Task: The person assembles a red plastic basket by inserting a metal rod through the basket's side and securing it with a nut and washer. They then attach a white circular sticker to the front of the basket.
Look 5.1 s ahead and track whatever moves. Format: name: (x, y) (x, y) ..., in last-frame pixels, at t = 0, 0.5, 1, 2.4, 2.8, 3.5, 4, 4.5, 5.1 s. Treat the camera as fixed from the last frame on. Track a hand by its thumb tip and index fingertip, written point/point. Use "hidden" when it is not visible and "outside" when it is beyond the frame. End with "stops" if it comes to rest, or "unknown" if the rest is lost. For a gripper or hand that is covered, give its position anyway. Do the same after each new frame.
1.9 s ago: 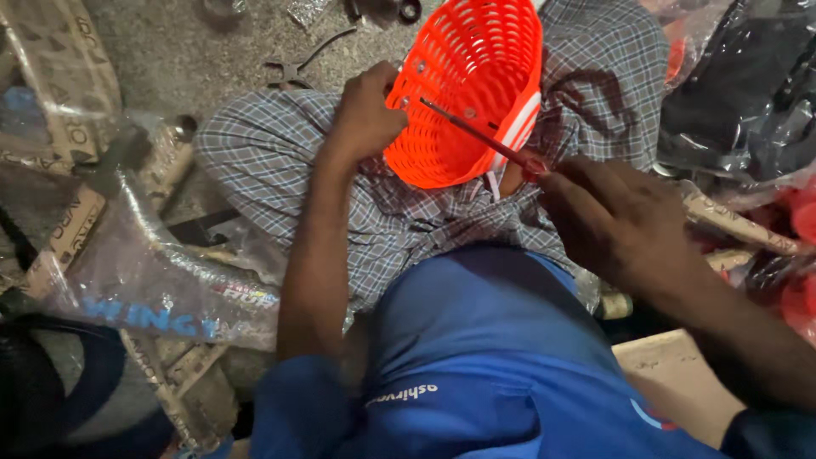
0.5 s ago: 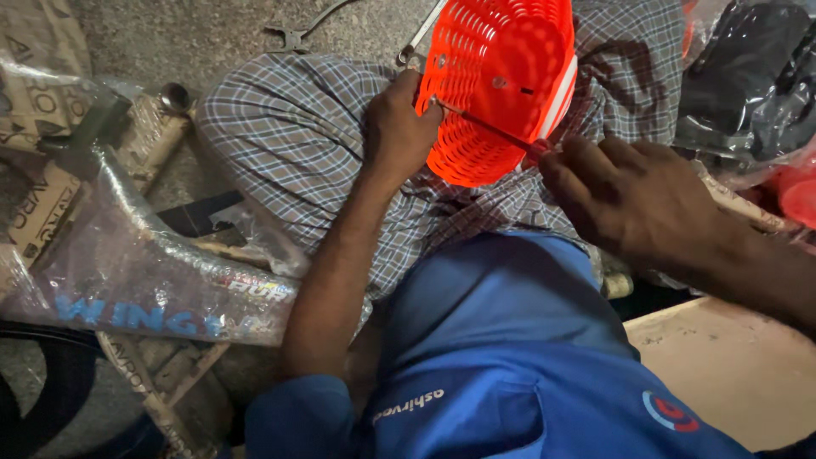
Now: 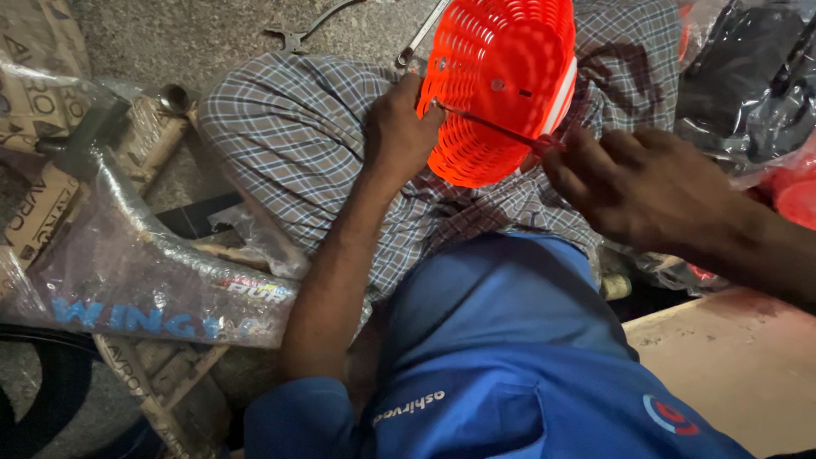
right hand: (589, 192)/(544, 148) (571, 190)/(541, 146) (558, 177)/(542, 130) (562, 182)/(557, 139) (566, 170)/(569, 134) (564, 163)/(556, 134) (576, 177)/(544, 130) (550, 163)/(567, 134) (561, 191)/(556, 141)

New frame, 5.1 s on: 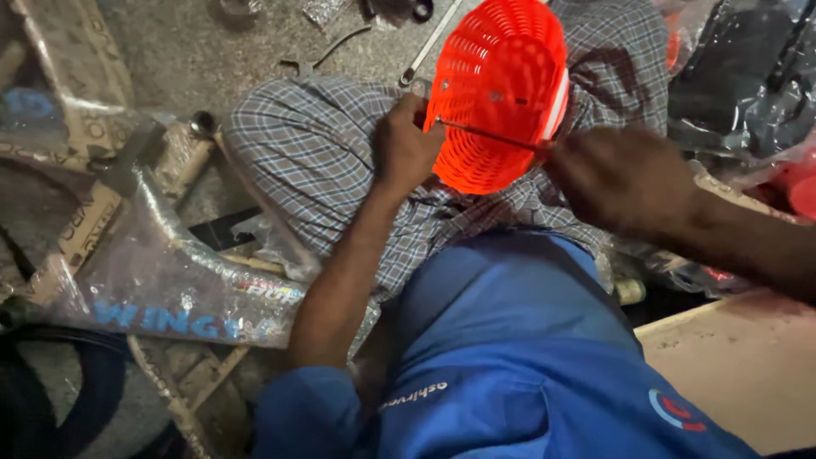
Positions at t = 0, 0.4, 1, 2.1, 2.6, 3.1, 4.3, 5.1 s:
red plastic basket: (498, 94) (503, 97) (494, 96) (489, 101) (491, 103) (493, 104) (480, 123) (482, 129)
red screwdriver: (532, 148) (534, 159) (560, 94) (535, 105) (538, 107) (539, 108) (526, 124) (525, 132)
left hand: (441, 122)/(427, 113) (438, 124)/(426, 121) (452, 115)/(435, 69) (452, 90)/(430, 78) (444, 99)/(428, 81) (441, 98)/(428, 81) (394, 130)/(415, 118) (404, 150)/(410, 140)
right hand: (554, 190)/(546, 142) (567, 166)/(556, 154) (588, 138)/(578, 100) (577, 137)/(556, 102) (591, 141)/(565, 101) (613, 140)/(561, 103) (584, 153)/(547, 111) (585, 152)/(550, 131)

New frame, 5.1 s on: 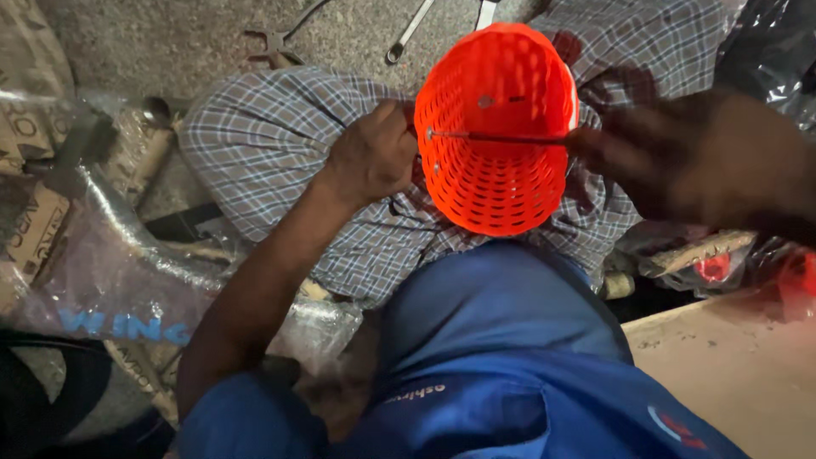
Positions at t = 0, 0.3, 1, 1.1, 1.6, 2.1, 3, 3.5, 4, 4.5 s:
red plastic basket: (496, 130) (496, 129) (495, 136) (500, 141) (494, 138) (496, 134) (473, 162) (467, 149) (465, 143) (475, 147)
red screwdriver: (546, 140) (548, 137) (547, 155) (550, 161) (547, 155) (547, 151) (522, 196) (505, 220) (503, 215) (517, 218)
left hand: (407, 148)/(413, 137) (408, 145)/(408, 140) (408, 154)/(407, 149) (415, 157)/(415, 152) (409, 149)/(410, 145) (408, 146)/(403, 146) (421, 190)/(396, 180) (410, 179)/(389, 176) (403, 177)/(386, 172) (394, 197)/(396, 189)
right hand: (612, 174)/(575, 142) (596, 184)/(590, 126) (607, 201)/(581, 157) (598, 204)/(575, 167) (590, 172)/(607, 144) (587, 190)/(576, 144) (564, 246)/(565, 211) (548, 260)/(536, 216) (555, 246)/(525, 213) (558, 253)/(543, 217)

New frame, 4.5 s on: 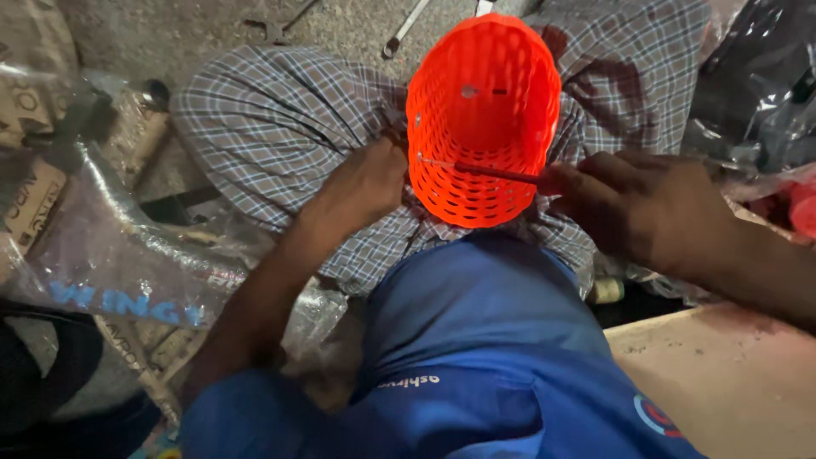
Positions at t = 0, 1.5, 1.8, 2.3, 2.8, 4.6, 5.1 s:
red screwdriver: (523, 179) (539, 179) (535, 177) (534, 172) (539, 179) outside outside
left hand: (400, 169)/(403, 161) (403, 154)/(404, 156) (398, 157)/(407, 152) (397, 154)/(402, 157) (414, 158)/(414, 155) unknown
right hand: (562, 214)/(549, 175) (584, 213)/(568, 175) (571, 209)/(560, 174) (565, 175)/(556, 187) (572, 214)/(556, 176) outside outside

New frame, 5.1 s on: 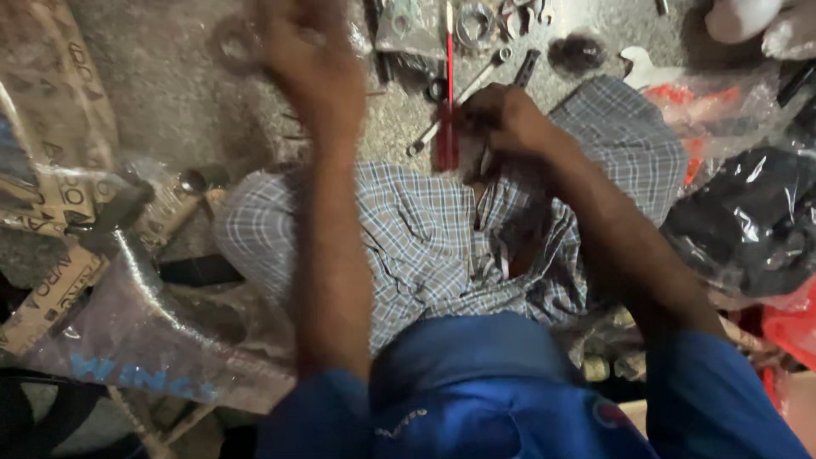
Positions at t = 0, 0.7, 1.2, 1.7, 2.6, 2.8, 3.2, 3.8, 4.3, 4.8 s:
red screwdriver: (449, 99) (447, 105) (511, 9) (527, 15) stops
small clear plastic parts bag: (411, 31) (396, 16) (397, 12) (488, 62) (491, 31) (486, 39) (476, 56) (483, 59) (450, 48) (483, 47)
silver ring spanner: (464, 97) (464, 97) (450, 36) hidden hidden (476, 44) stops
left hand: (357, 4)/(351, 7) outside outside (488, 32)/(479, 15) (466, 57)/(440, 73) (459, 64)/(436, 86) (468, 87)/(454, 99) (482, 90)/(475, 117) (435, 59)/(416, 76) (409, 46)/(401, 39)
right hand: (486, 128)/(461, 107) (428, 67)/(426, 42) (426, 99)/(404, 63) (489, 63)/(493, 40) (481, 46)/(484, 46) (478, 50)/(487, 48) (479, 61)/(492, 63) (476, 56)/(490, 47) (451, 94)/(452, 75) (488, 63)/(483, 52)

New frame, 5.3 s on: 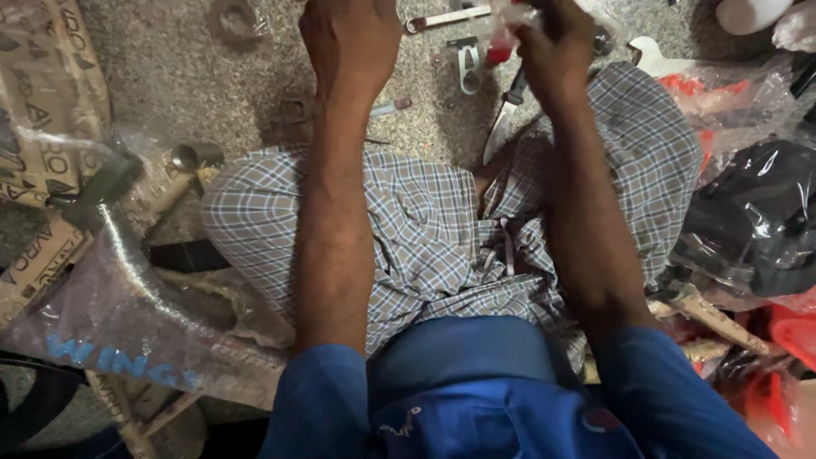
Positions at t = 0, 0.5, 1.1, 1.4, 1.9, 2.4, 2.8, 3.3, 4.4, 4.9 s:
small clear plastic parts bag: (513, 18) (513, 20) (485, 36) (636, 63) hidden hidden hidden hidden hidden hidden
small metal bolt: (462, 42) (462, 42) (462, 42) (462, 42) (462, 42) (484, 44) (489, 28) (493, 30) (509, 39) (508, 40)
small metal washer: (449, 105) (449, 105) (449, 105) (449, 105) (449, 105) (472, 69) (497, 32) (502, 30) (516, 37) (516, 37)
right hand: (521, 25)/(526, 10) (528, 19)/(524, 7) (505, 28)/(508, 26) (674, 58)/(684, 43) (746, 119)/(761, 86) (488, 87)/(481, 80) (496, 32)/(504, 34) (510, 31)/(503, 23) (530, 18)/(513, 28) (524, 21)/(511, 31)

